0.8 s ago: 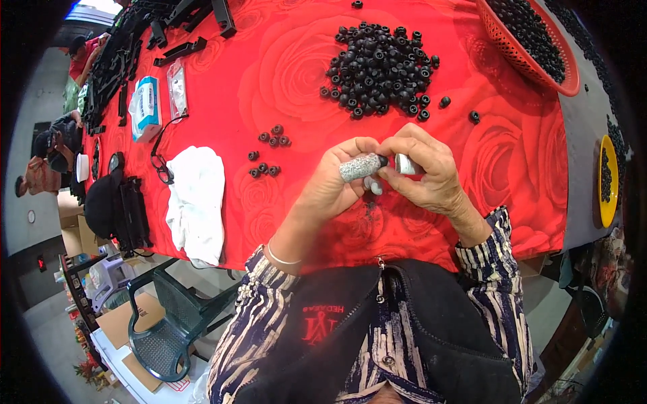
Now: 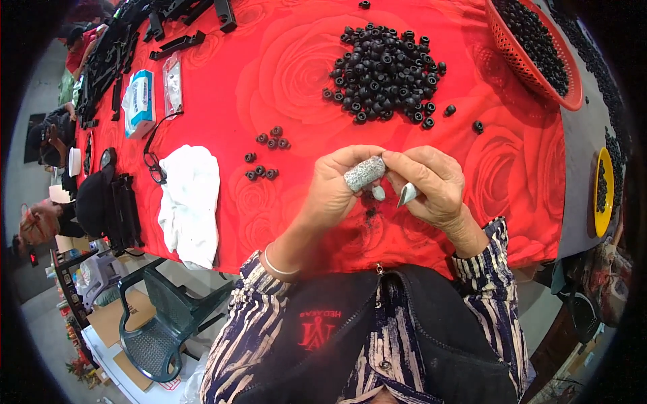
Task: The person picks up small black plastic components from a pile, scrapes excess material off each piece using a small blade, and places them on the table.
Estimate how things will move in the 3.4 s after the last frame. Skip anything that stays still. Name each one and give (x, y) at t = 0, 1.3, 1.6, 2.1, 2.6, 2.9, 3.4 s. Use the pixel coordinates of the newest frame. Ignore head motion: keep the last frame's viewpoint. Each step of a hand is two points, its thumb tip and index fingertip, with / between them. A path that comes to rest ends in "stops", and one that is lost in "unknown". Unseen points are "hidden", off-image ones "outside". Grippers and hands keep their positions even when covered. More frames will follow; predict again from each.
small blade with white wrapped handle: (407, 193) (398, 156) (397, 156) (396, 157) (395, 155) (393, 157) (394, 150)
left hand: (369, 164)/(380, 151) (381, 174)/(383, 154) (380, 173)/(382, 154) (380, 173)/(382, 155) (378, 169)/(380, 154) stops
right hand: (393, 171)/(388, 156) (401, 164)/(399, 147) (400, 165)/(399, 147) (398, 166)/(397, 149) (398, 164)/(396, 151) (396, 167)/(394, 152) (397, 156)/(396, 145)

